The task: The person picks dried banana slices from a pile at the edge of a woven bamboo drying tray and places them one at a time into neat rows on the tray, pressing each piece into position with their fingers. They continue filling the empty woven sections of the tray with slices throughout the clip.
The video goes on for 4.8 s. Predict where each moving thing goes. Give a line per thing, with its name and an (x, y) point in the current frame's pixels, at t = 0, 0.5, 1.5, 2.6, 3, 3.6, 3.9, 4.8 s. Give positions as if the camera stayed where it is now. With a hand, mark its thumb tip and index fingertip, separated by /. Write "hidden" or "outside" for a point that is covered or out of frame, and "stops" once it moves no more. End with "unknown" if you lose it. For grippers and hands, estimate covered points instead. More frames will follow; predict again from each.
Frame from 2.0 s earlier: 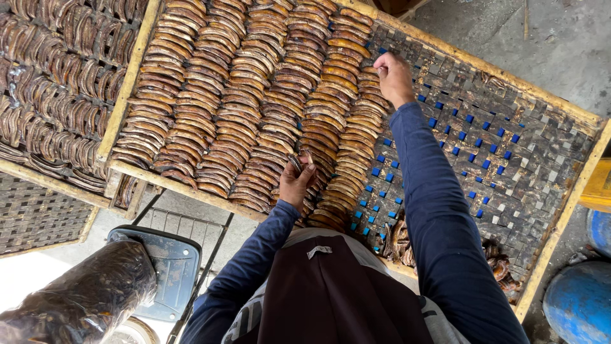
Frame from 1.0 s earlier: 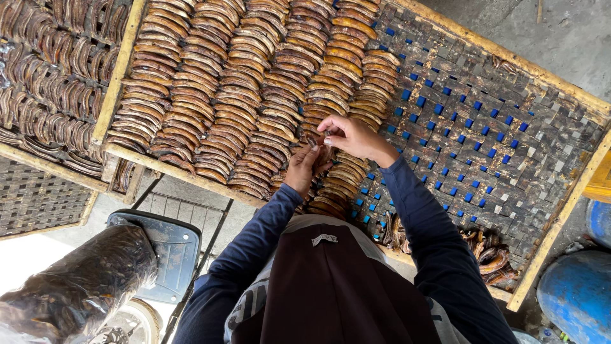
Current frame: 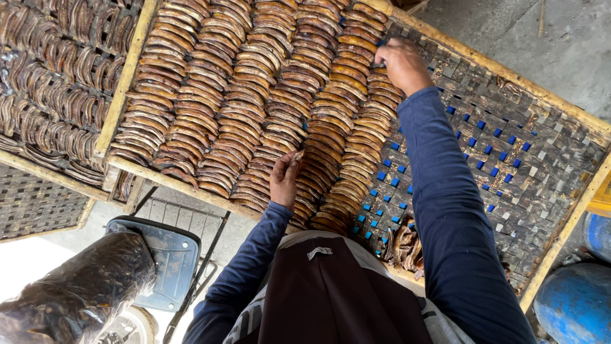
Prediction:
dried banana slice: (298, 157) (319, 149) (395, 60) hidden hidden hidden hidden (397, 62)
handful of dried banana slices: hidden hidden hidden hidden (411, 233) (402, 215) (432, 224) (347, 183)
left hand: (294, 162)/(296, 155) (317, 156)/(314, 144) (276, 173)/(275, 167) (283, 174)/(284, 168) (347, 216)/(351, 208) (360, 208)/(364, 199) (357, 202)/(361, 194) (335, 154)/(359, 168)
right hand: (390, 60)/(378, 61) (376, 88)/(379, 82) (404, 49)/(410, 45) (457, 192)/(459, 189) (423, 235)/(434, 229) (392, 217)/(411, 210) (430, 219)/(442, 213) (374, 180)/(376, 163)

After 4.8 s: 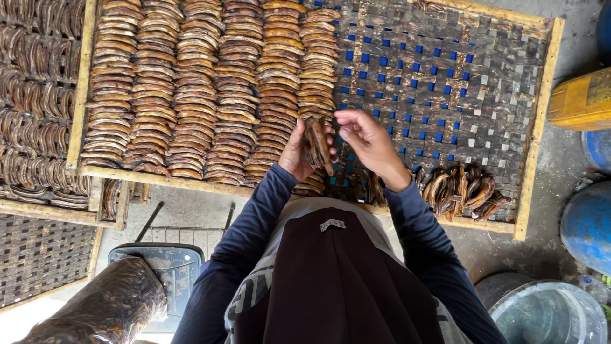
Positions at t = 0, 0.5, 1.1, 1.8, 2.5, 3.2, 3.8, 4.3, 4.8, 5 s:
handful of dried banana slices: (317, 145) (301, 128) (291, 129) (279, 150) (286, 109) (287, 118) (279, 129) (286, 114) stops
dried banana slice: hidden hidden hidden hidden hidden (297, 88) (327, 14) (323, 7) stops
left hand: (297, 120)/(327, 130) (293, 116)/(311, 115) (297, 127)/(301, 124) (276, 148)/(276, 145) (268, 104)/(286, 99) (290, 117)/(287, 112) (280, 130)/(281, 130) (277, 112)/(289, 104) (291, 117)/(293, 115) (287, 117)/(292, 119)
right hand: (339, 131)/(335, 114) (310, 141)/(317, 132) (347, 86)/(347, 78) (329, 13)/(335, 3) (300, 124)/(293, 103) (314, 90)/(307, 84) (335, 9)/(336, 3) (323, 49)/(322, 40) (301, 109)/(297, 99) (314, 70)/(309, 67)

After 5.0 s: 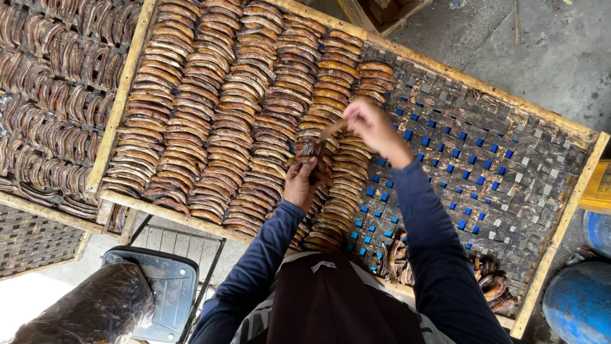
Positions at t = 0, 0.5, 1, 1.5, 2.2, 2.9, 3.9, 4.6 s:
handful of dried banana slices: (310, 159) (305, 165) (316, 167) (317, 158) (306, 172) (302, 174) (318, 187) (330, 196)
dried banana slice: (333, 129) (373, 60) (378, 57) (378, 57) hidden hidden hidden hidden
dried banana slice: hidden hidden hidden hidden (342, 52) (380, 54) (383, 50) hidden
left hand: (313, 160)/(316, 162) (310, 166)/(312, 169) (310, 168)/(316, 167) (317, 163)/(318, 156) (306, 174)/(305, 161) (301, 178)/(301, 167) (306, 178)/(319, 172) (337, 211)/(333, 192)
right hand: (349, 119)/(345, 116) (383, 50)/(382, 48) (391, 56)/(386, 53) (324, 166)/(326, 147) (357, 54)/(356, 47) (389, 58)/(391, 50) (361, 215)/(365, 209) (359, 225)/(363, 215)

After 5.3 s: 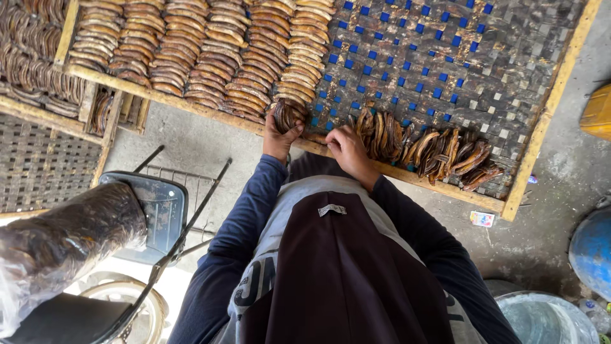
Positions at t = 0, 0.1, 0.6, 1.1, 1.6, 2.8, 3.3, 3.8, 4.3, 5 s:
handful of dried banana slices: (286, 116) (287, 114) (305, 126) (303, 126) (299, 120) (313, 126) (318, 117) (321, 120) (318, 120) (313, 118)
dried banana slice: hidden hidden hidden hidden hidden (313, 114) (323, 126) stops
left hand: (301, 127)/(285, 106) (303, 125)/(284, 104) (311, 145)/(308, 113) (309, 145)/(302, 113) (298, 128)/(297, 116) (323, 127)/(328, 128) (327, 134)/(320, 116) (323, 136)/(320, 116) (324, 134)/(318, 118) (324, 128)/(315, 117)
right hand: (329, 144)/(330, 140) (331, 146)/(332, 143) (338, 148)/(340, 145) (353, 148)/(351, 147) (363, 152)/(371, 131) (331, 126)/(332, 107) (342, 133)/(345, 125) (344, 133)/(345, 128) (341, 139)/(344, 135) (378, 144)/(374, 134)

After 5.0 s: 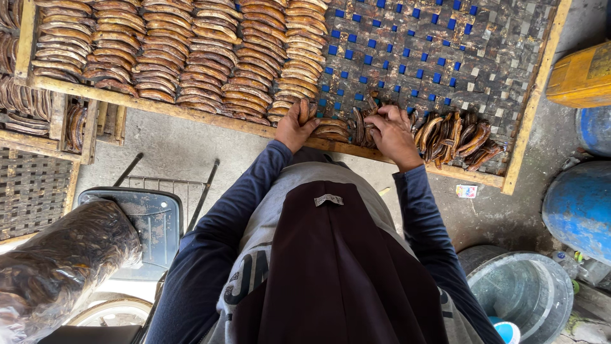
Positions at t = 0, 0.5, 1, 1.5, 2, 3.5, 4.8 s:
handful of dried banana slices: (305, 111) (310, 110) (313, 102) (307, 101) (311, 102) (305, 100) (296, 95)
dried banana slice: (372, 113) (382, 108) (346, 110) (329, 108) (326, 115) stops
left hand: (318, 120)/(308, 110) (325, 118)/(320, 111) (325, 115)/(321, 103) (322, 114)/(315, 101) (318, 115)/(309, 100) (321, 105)/(312, 106) (308, 97)/(304, 93)
right hand: (373, 132)/(369, 122) (383, 111)/(382, 96) (354, 105)/(353, 98) (342, 102)/(344, 92) (336, 116)/(336, 111) (354, 116)/(349, 111) (339, 104)/(339, 98)

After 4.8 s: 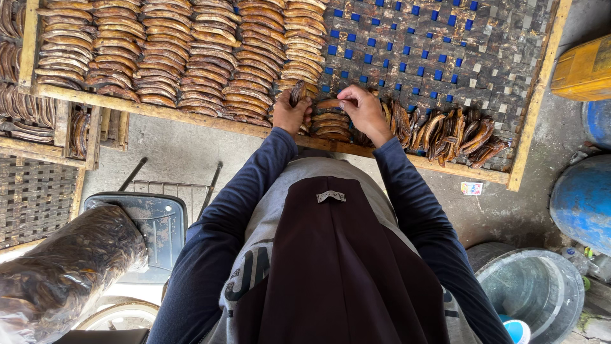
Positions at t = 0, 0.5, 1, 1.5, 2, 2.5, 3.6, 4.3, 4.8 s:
handful of dried banana slices: (297, 97) (307, 100) (313, 104) (314, 99) (308, 93) (297, 98) hidden hidden hidden
dried banana slice: hidden hidden hidden hidden hidden hidden (322, 109) (329, 114) (324, 97)
left hand: (309, 98)/(305, 94) (314, 105)/(303, 93) (301, 87)/(320, 93) (309, 92)/(318, 86) (317, 101)/(315, 89) (309, 100)/(308, 95) (318, 99)/(314, 99) (321, 102)/(318, 100) (310, 105)/(308, 99)
right hand: (340, 104)/(340, 98) (333, 112)/(335, 108) (337, 100)/(335, 93) (312, 125)/(322, 106) (335, 106)/(332, 98) (340, 105)/(336, 103) (322, 114)/(324, 101) (338, 110)/(335, 107) (335, 97)/(338, 91)

